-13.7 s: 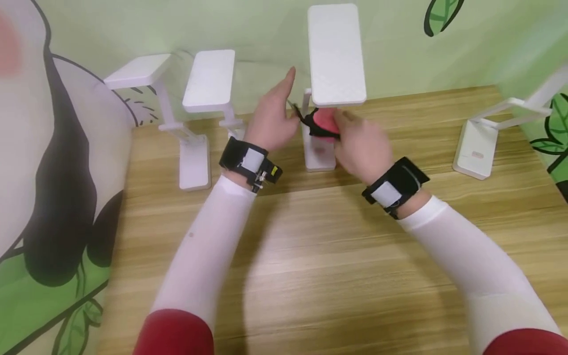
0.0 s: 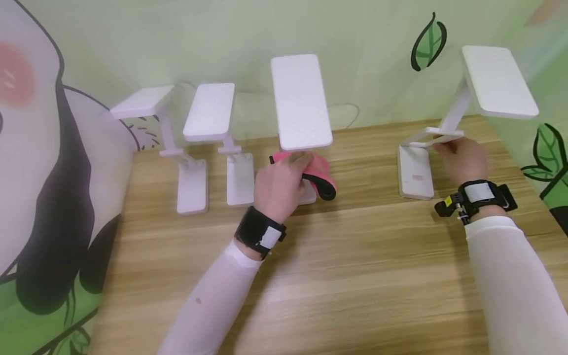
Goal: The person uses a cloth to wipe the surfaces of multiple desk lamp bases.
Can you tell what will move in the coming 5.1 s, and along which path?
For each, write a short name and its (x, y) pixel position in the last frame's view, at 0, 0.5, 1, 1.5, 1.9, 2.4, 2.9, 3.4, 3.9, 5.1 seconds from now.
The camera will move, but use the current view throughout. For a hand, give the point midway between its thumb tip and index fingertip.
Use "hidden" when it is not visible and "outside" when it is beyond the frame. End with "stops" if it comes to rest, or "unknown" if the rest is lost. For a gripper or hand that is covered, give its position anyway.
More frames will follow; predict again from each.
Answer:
pink and black cloth: (313, 172) (314, 172) (318, 175) (331, 173) (349, 180) (360, 182) (361, 186) (366, 169) (366, 188) (361, 181)
white folding desk lamp: (453, 117) (402, 119) (371, 120) stops
left hand: (297, 167) (297, 170) (301, 170) (309, 168) (333, 177) (345, 177) (336, 169) (337, 139) (356, 140) (352, 144)
right hand: (422, 145) (381, 146) (358, 146) (346, 162) (329, 175) (344, 169) (363, 185) (368, 169) (355, 198) (352, 189)

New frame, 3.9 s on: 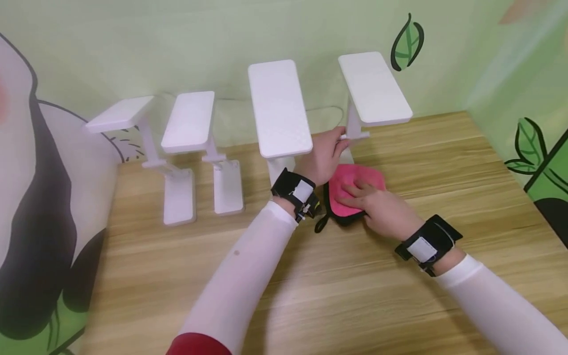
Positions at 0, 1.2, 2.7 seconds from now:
right hand: (343, 200) (340, 191) (337, 187)

